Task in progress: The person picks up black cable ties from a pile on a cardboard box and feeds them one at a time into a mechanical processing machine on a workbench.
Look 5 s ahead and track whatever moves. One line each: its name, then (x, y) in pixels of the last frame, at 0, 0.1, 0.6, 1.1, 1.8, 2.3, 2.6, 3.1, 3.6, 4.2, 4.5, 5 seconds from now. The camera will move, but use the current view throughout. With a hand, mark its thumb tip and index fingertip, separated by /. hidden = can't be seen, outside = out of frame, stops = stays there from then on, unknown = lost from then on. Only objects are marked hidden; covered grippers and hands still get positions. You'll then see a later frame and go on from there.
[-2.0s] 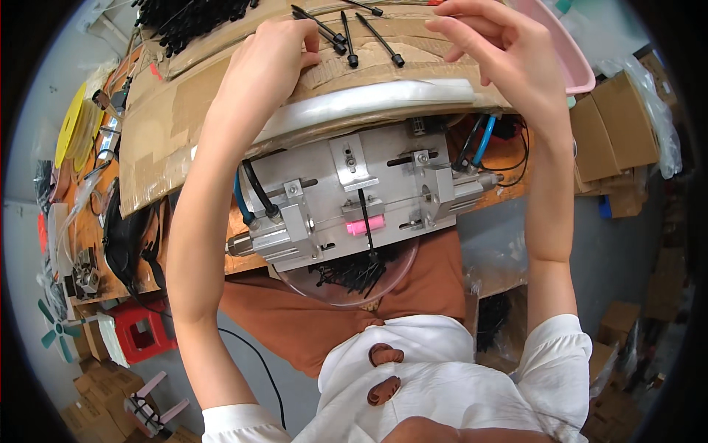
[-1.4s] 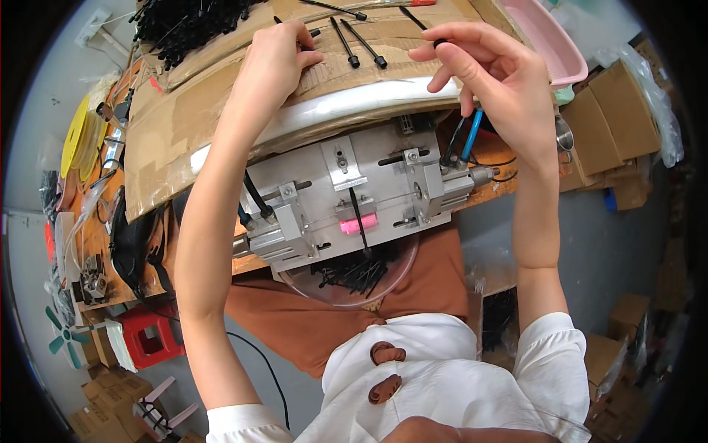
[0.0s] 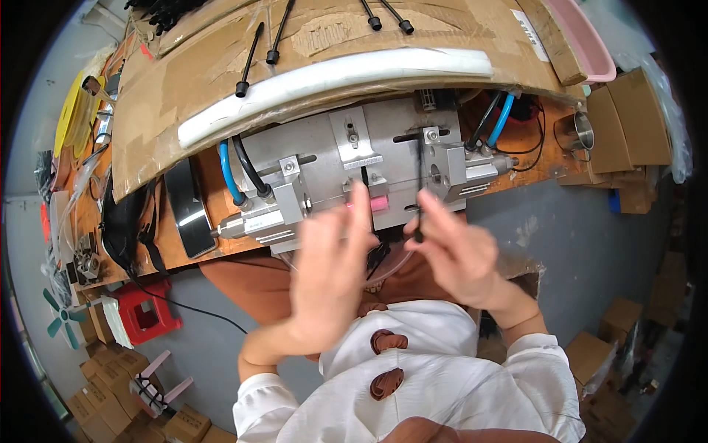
black cable tie: (250, 59) (250, 59) (259, 107) (363, 189) hidden hidden hidden hidden hidden hidden hidden hidden
black cable tie: (368, 12) (368, 12) (368, 12) (368, 12) (368, 12) (395, 17) (490, 163) (382, 193) (373, 210) hidden hidden hidden
black cable tie: (395, 14) (395, 14) (395, 14) (460, 24) (371, 188) hidden hidden hidden hidden hidden hidden hidden
black cable tie: (281, 30) (281, 30) (281, 30) (281, 30) (270, 44) (376, 183) (369, 186) (371, 204) hidden hidden hidden hidden
black cable tie: (420, 188) (399, 200) (369, 201) hidden hidden hidden hidden hidden hidden hidden hidden hidden
black cable tie: hidden hidden hidden hidden hidden hidden hidden hidden outside (384, 10) (340, 3) (340, 3)
black cable tie: hidden hidden hidden hidden hidden hidden hidden hidden hidden outside outside (357, 187)
black cable tie: hidden hidden hidden hidden hidden hidden hidden hidden hidden hidden outside (275, 36)
black cable tie: hidden hidden hidden hidden hidden hidden hidden hidden hidden hidden outside (487, 51)
left hand: (349, 231)/(356, 176) (281, 165)/(281, 102) (277, 184)/(272, 161) (366, 256)/(374, 206) (278, 112)/(270, 81) (371, 249)/(377, 200) (376, 249)/(375, 202) (368, 262)/(356, 216) (266, 128)/(275, 72) (265, 16)/(280, 10) outside (371, 251)/(365, 206)
right hand: (419, 231)/(426, 189) (402, 248)/(400, 208) (401, 192)/(397, 145) (468, 68)/(461, 49) (385, 236)/(371, 192) (391, 40)/(380, 32) (463, 213)/(468, 179) (389, 251)/(390, 207) (412, 128)/(410, 78) (425, 14)/(422, 7) outside (504, 79)/(487, 60)

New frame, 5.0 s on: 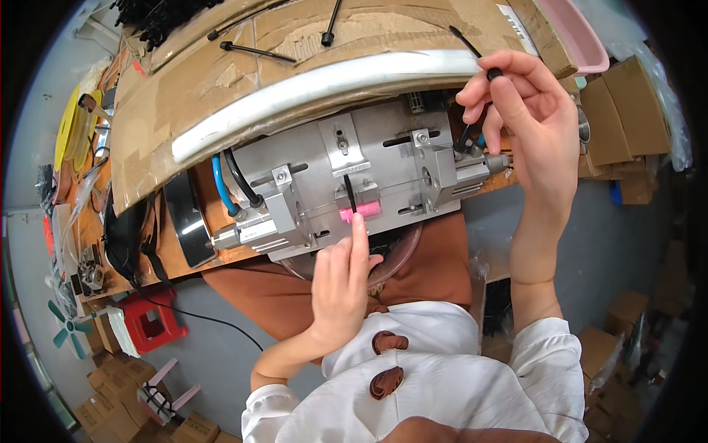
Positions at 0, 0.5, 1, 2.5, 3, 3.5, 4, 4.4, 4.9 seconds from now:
black cable tie: (257, 51) (257, 51) (221, 72) hidden hidden hidden hidden hidden hidden
black cable tie: (473, 52) (439, 206) (361, 199) hidden hidden hidden hidden hidden hidden
black cable tie: (234, 23) (234, 23) (234, 23) (247, 112) (357, 193) (362, 205) (362, 205) hidden hidden
black cable tie: hidden hidden hidden hidden (243, 34) (243, 34) (244, 167) (361, 191) hidden
black cable tie: hidden hidden hidden hidden (348, 25) (348, 25) (348, 25) (348, 25) (354, 99)
black cable tie: hidden hidden hidden hidden (390, 0) (356, 6) (434, 7) (516, 26) (367, 204)
left hand: (368, 258)/(359, 214) (360, 243)/(362, 202) (221, 86)/(238, 58) (280, 197)/(268, 130) (365, 256)/(365, 208) (292, 67)/(266, 53) (297, 215)/(291, 200) (374, 248)/(369, 204) (371, 47)/(374, 11)
right hand: (491, 80)/(473, 61) (426, 224)/(436, 179) (377, 254)/(366, 213) (348, 80)/(321, 40) outside (377, 1)/outside outside (531, 67)/(514, 42) (384, 256)/(373, 216)

